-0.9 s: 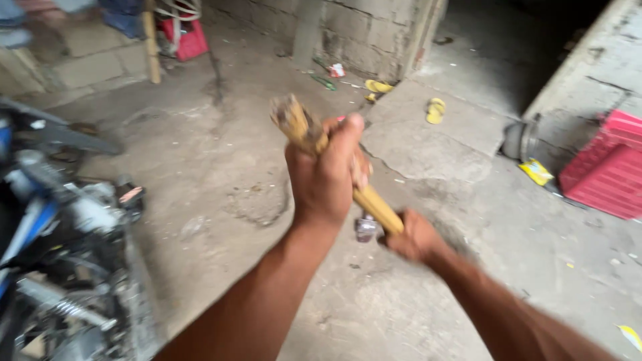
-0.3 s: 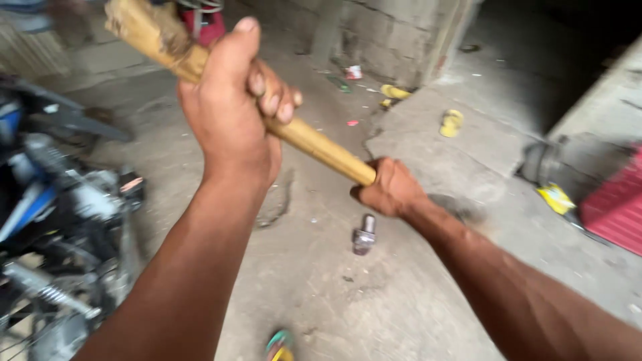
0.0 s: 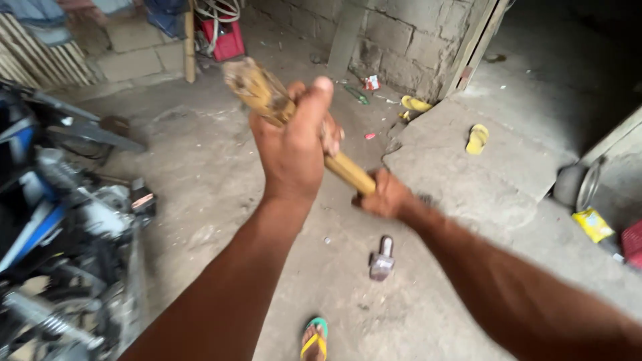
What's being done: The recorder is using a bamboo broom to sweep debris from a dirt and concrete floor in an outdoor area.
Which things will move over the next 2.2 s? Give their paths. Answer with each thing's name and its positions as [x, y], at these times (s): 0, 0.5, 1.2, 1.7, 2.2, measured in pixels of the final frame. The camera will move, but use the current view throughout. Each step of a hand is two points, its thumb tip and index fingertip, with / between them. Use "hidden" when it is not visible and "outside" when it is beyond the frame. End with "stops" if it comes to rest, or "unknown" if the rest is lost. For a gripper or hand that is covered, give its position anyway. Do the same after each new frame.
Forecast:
bamboo broom: [351, 173] [409, 94] [588, 49] [597, 43] outside
left hand: [321, 87]/[311, 124] outside/[367, 17] outside outside outside
right hand: [357, 202]/[365, 195] [424, 142]/[432, 143] [568, 104]/[575, 106] [581, 101]/[583, 103] [622, 99]/[631, 98]

